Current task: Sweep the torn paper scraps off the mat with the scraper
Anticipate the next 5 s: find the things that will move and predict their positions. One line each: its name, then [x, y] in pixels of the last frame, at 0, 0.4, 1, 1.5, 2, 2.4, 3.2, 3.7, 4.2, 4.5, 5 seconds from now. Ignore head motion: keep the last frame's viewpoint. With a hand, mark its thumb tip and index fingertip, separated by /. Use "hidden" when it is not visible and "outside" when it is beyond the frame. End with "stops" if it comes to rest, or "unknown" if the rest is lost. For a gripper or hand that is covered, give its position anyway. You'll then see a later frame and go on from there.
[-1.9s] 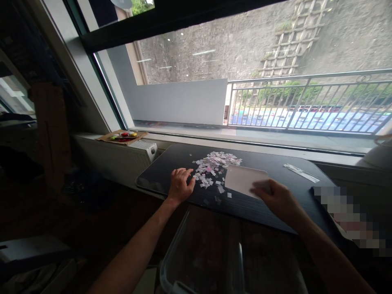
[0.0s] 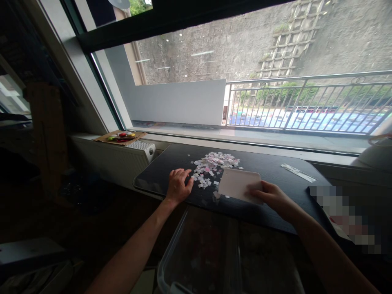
pale pink plastic scraper: [239, 185] [239, 190] [229, 185] [244, 185] [241, 185] [243, 184] [250, 190] [231, 187] [239, 198] [234, 191] [224, 196]
left hand: [191, 178]/[192, 172] [192, 178]/[192, 172] [191, 178]/[192, 172] [191, 177]/[192, 173] [221, 204]/[224, 195] [218, 204]/[218, 196] [208, 192]/[209, 187] [190, 178]/[192, 178] [193, 180]/[194, 180] stops
right hand: [248, 192]/[245, 187] [247, 196]/[244, 192] [240, 190]/[233, 188] [249, 191]/[247, 190] [248, 193]/[246, 191] [251, 193]/[248, 191] [261, 199]/[259, 198] [240, 195]/[235, 193] [245, 207]/[243, 203] [239, 201]/[241, 199] [231, 205]/[231, 200]

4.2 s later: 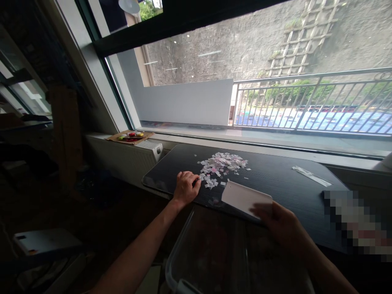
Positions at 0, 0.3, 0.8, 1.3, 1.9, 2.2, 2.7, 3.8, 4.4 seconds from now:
pale pink plastic scraper: [247, 200] [242, 192] [231, 197] [234, 195] [236, 199] [236, 198] [232, 199] [294, 217] [282, 208]
right hand: [253, 210]/[250, 205] [246, 203]/[249, 201] [238, 206]/[238, 202] [240, 204]/[242, 201] [241, 209]/[242, 205] [241, 208]/[244, 205] [240, 210]/[243, 207] [303, 223]/[300, 221] [292, 213]/[290, 212]

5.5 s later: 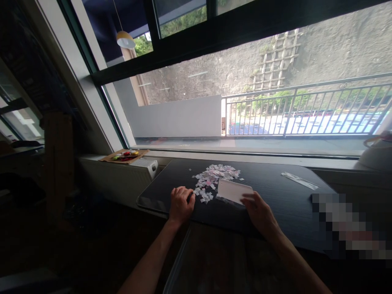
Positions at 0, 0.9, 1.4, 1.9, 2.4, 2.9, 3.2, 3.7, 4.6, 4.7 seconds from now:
pale pink plastic scraper: [235, 192] [235, 196] [252, 198] [232, 198] [235, 195] [233, 189] [232, 190] [230, 191] stops
right hand: [244, 199]/[243, 196] [244, 202]/[245, 200] [257, 208]/[258, 207] [242, 207]/[238, 205] [243, 202]/[241, 200] [242, 197]/[239, 195] [241, 196]/[238, 194] [236, 197]/[233, 194] stops

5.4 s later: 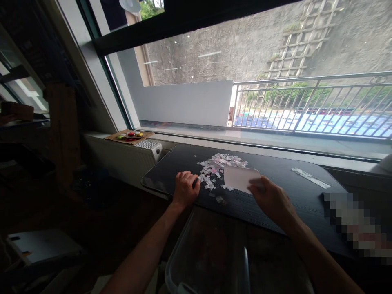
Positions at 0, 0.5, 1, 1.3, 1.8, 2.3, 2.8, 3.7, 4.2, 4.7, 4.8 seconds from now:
pale pink plastic scraper: [242, 180] [245, 181] [260, 185] [246, 179] [276, 190] [286, 209] [295, 226] [242, 202] [241, 196] [233, 196] [232, 197]
right hand: [251, 187]/[248, 184] [253, 187]/[250, 184] [272, 192]/[268, 191] [257, 185]/[254, 185] [287, 196]/[286, 197] [298, 215]/[296, 215] [308, 231]/[302, 227] [250, 205]/[246, 204] [247, 204]/[246, 201] [240, 205]/[239, 202] [238, 205]/[238, 202]

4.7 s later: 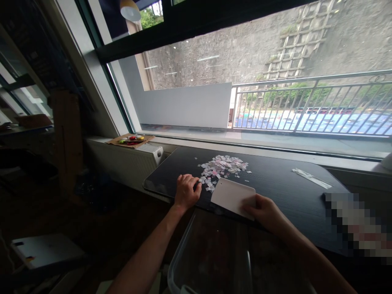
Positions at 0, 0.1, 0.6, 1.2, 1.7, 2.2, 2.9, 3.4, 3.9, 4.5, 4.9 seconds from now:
pale pink plastic scraper: [234, 198] [233, 198] [235, 201] [233, 200] [233, 202] [229, 184] [246, 187] [256, 192] [249, 193] [240, 193] [235, 192]
right hand: [241, 206]/[241, 203] [239, 207]/[239, 203] [240, 210]/[241, 207] [240, 208]/[239, 206] [241, 210]/[241, 207] [240, 192]/[239, 190] [255, 195]/[254, 196] [264, 200]/[262, 200] [256, 202]/[254, 202] [252, 202]/[251, 204] [247, 199]/[247, 201]

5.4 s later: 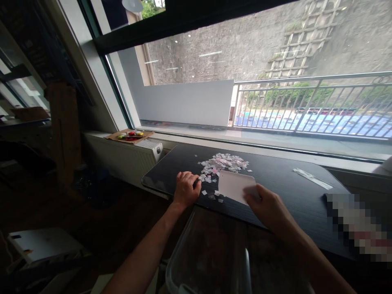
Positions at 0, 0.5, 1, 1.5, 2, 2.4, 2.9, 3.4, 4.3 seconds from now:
pale pink plastic scraper: [237, 187] [256, 189] [250, 188] [249, 185] [260, 194] [285, 205] [300, 221] [288, 218] [287, 212]
right hand: [248, 194]/[247, 196] [264, 198]/[262, 198] [261, 195]/[259, 196] [260, 193]/[257, 193] [275, 201]/[270, 200] [301, 214]/[297, 213] [312, 229]/[308, 227] [301, 227]/[298, 227] [294, 217]/[293, 217]

